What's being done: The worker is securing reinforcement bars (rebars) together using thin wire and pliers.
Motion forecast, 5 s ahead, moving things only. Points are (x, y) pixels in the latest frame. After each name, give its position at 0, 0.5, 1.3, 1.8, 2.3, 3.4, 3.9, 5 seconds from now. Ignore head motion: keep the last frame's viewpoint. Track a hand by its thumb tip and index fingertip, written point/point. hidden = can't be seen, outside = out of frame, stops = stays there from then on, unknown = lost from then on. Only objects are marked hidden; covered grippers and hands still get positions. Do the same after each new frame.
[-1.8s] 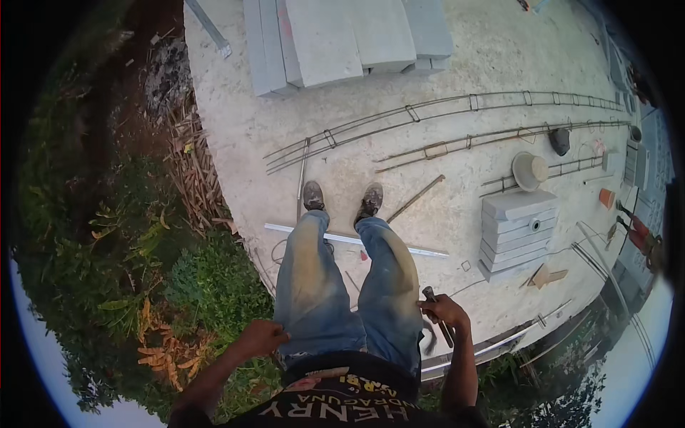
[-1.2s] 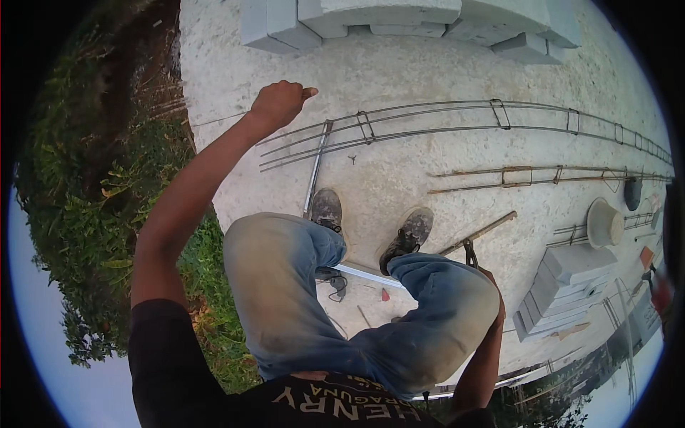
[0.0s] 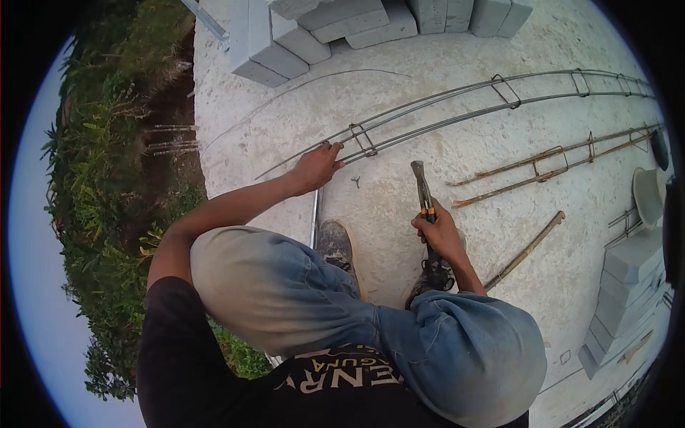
steel pincer pliers with black and yellow handles: (427, 208) (409, 191) (385, 198) (386, 195) (406, 166) (392, 207) (386, 209) (436, 191)
long grey rebar cage with stirrups: (482, 98) (480, 106) (463, 102) (459, 99) (456, 93) (469, 105) (467, 107) (460, 97)
left hand: (344, 162)/(337, 151) (352, 160)/(350, 154) (351, 161)/(346, 160) (353, 160)/(345, 162) (348, 153)/(333, 162) (358, 163)/(331, 171) (358, 165)/(334, 171) (352, 158)/(331, 161)
right hand: (415, 219)/(419, 216) (406, 206)/(410, 192) (376, 202)/(377, 202) (375, 191)/(376, 203) (416, 171)/(417, 164) (387, 202)/(382, 209) (380, 201)/(375, 211) (422, 194)/(424, 196)

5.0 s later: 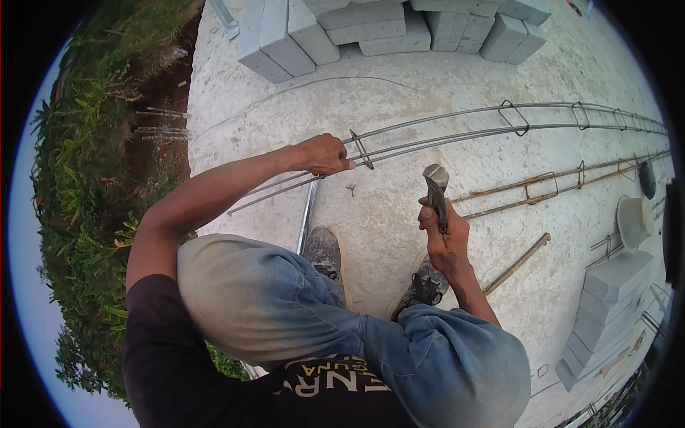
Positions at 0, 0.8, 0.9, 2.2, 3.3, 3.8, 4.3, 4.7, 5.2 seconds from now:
steel pincer pliers with black and yellow handles: (438, 205) (394, 231) (395, 226) (398, 209) (407, 159) (414, 162) (411, 216) (402, 206) (405, 211)
long grey rebar cage with stirrups: (488, 120) (491, 127) (490, 128) (491, 135) (479, 133) (474, 137) (479, 135) stops
silver metal pipe with a rusty tip: (309, 209) (309, 209) (309, 209) (309, 209) (309, 209) (309, 209) (309, 209) (309, 209) (308, 190)
left hand: (352, 164)/(329, 165) (330, 178)/(327, 172) (329, 180)/(327, 174) (364, 178)/(349, 180) (358, 161)/(361, 160) (364, 173)/(361, 163) (374, 183)/(366, 174) (366, 186)/(358, 178) (318, 220)/(300, 218)
right hand: (425, 207)/(424, 210) (400, 219)/(406, 213) (402, 212)/(406, 206) (389, 206)/(389, 207) (425, 175)/(425, 164) (439, 176)/(438, 168) (415, 230)/(420, 231) (400, 215)/(404, 222) (400, 213)/(395, 219)

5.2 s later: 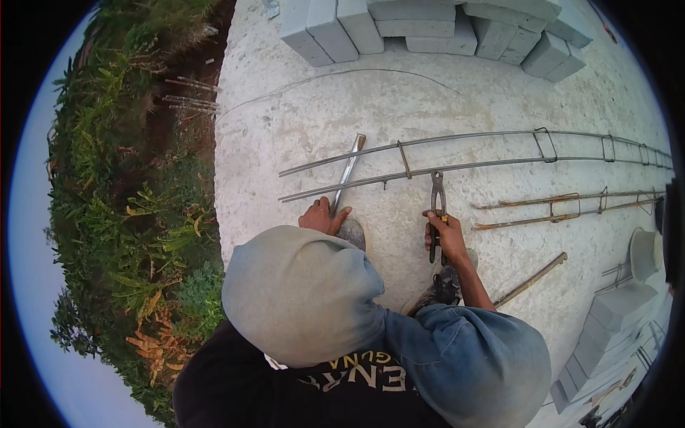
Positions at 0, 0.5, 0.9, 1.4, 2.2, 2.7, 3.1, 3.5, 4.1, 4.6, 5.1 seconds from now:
steel pincer pliers with black and yellow handles: (438, 212) (479, 177) (444, 222) (437, 218) (440, 221) (440, 221) (444, 222) (435, 220) (441, 218) (545, 217) (591, 217)
silver metal pipe with a rusty tip: (345, 178) (289, 182) (249, 207) (283, 190) stops
long thin tie wire: (336, 73) (336, 73) (336, 73) (333, 77) (483, 127) (549, 168) (451, 212) (435, 249) (439, 265) stops
left hand: (347, 209)/(328, 205) (307, 196)/(294, 201) (268, 212)/(261, 220) (314, 99)/(308, 87) (435, 150)/(425, 146) (403, 176)/(387, 163) (417, 177)/(402, 174) (408, 175)/(393, 170) (400, 161)/(387, 159) (406, 168)/(391, 173) (400, 165)/(386, 172)
right hand: (431, 213)/(425, 218) (470, 181)/(464, 176) (445, 232)/(454, 219) (442, 238)/(451, 219) (566, 129)/(535, 104) unknown

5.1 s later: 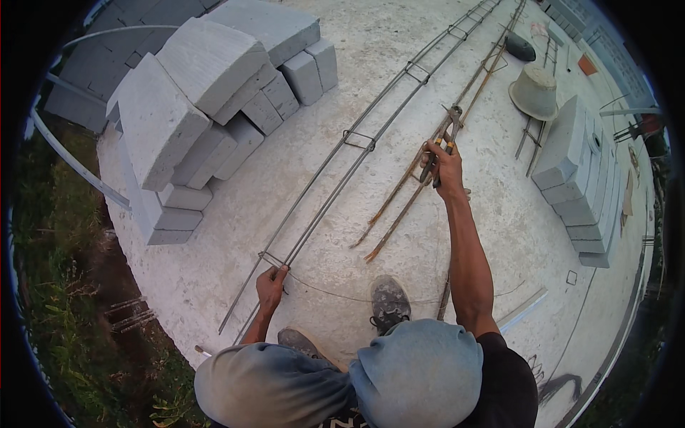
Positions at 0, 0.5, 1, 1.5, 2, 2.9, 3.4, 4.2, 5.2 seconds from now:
steel pincer pliers with black and yellow handles: (444, 144) (426, 153) (399, 165) (397, 128) (357, 148) (420, 155) (408, 137) (430, 248) (441, 245)
long grey rebar cage with stirrups: (345, 159) (348, 160) (342, 160) (345, 163) (346, 161) (357, 161) (358, 163) (354, 164) (359, 167)
long thin tie wire: (391, 303) (394, 304) (389, 300) (392, 303) (392, 302) (390, 301) (395, 304) (364, 295) (367, 297)
left hand: (285, 266)/(283, 278) (285, 267)/(288, 276) (280, 265)/(286, 273) (284, 269)/(288, 279) (288, 269)/(288, 282) (298, 271)/(298, 281) (299, 274)/(298, 284) (295, 269)/(301, 281) (289, 261)/(291, 265)
right hand: (443, 136)/(442, 134) (411, 158)/(412, 159) (400, 178)/(403, 178) (394, 147)/(401, 141) (368, 147)/(370, 135) (419, 163)/(425, 175) (416, 148)/(421, 149) (352, 275)/(355, 261) (439, 258)/(464, 244)

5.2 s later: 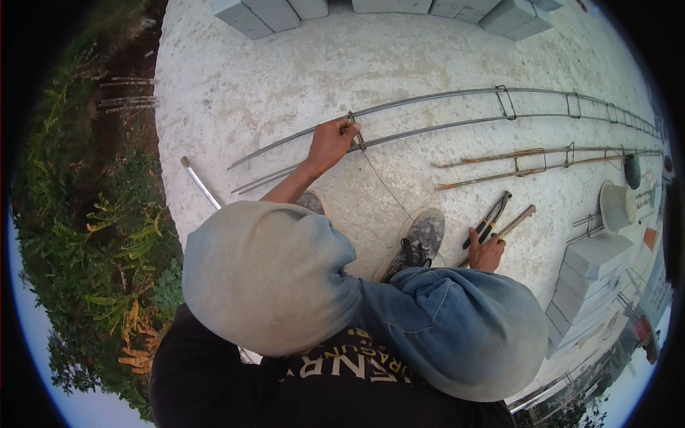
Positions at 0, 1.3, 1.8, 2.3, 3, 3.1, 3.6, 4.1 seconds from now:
steel pincer pliers with black and yellow handles: (488, 223) (434, 156) (468, 200) stops
long thin tie wire: (407, 213) (402, 202) (385, 179) (390, 174) (367, 148) stops
left hand: (361, 126)/(354, 130) (356, 117)/(346, 122) (357, 126)/(351, 130) (345, 142)/(344, 145) (347, 132)/(351, 136) (346, 133)/(349, 138) (357, 148)/(353, 139) (363, 140)/(348, 130)
right hand: (473, 229)/(495, 237) (440, 185)/(447, 154) (385, 180)/(390, 165) (391, 176)/(387, 167) (365, 152)/(365, 149) (365, 152)/(366, 150) (360, 150)/(360, 150) (360, 149)/(361, 149)

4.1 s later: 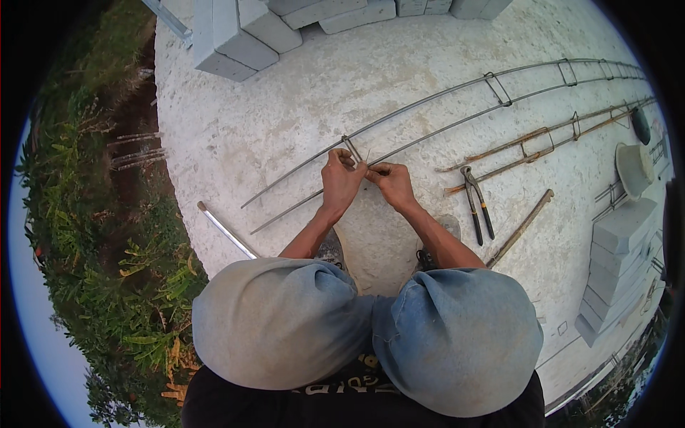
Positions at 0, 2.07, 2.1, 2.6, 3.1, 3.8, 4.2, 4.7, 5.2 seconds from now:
steel pincer pliers with black and yellow handles: (478, 204) (478, 204) (478, 204) (466, 193) (424, 197) (379, 200) (382, 201) (388, 218) (374, 179)
long thin tie wire: (369, 169) (366, 185) (364, 181) (396, 213) (399, 216) (404, 221) (406, 221) (467, 201) (552, 173)
left hand: (365, 164)/(350, 156) (363, 159)/(363, 168) (363, 158)/(363, 167) (357, 166)/(349, 169) (387, 197)/(390, 202) (392, 198)/(392, 206) (390, 199)/(390, 208) (410, 202)/(416, 194) (417, 179)/(404, 175)
right hand: (364, 173)/(366, 173) (367, 192)/(370, 192) (364, 191)/(367, 191) (459, 203)/(479, 195) (447, 216)/(443, 202) (416, 215)/(412, 187) (414, 207)/(412, 188) (426, 193)/(412, 217) (428, 181)/(439, 178)

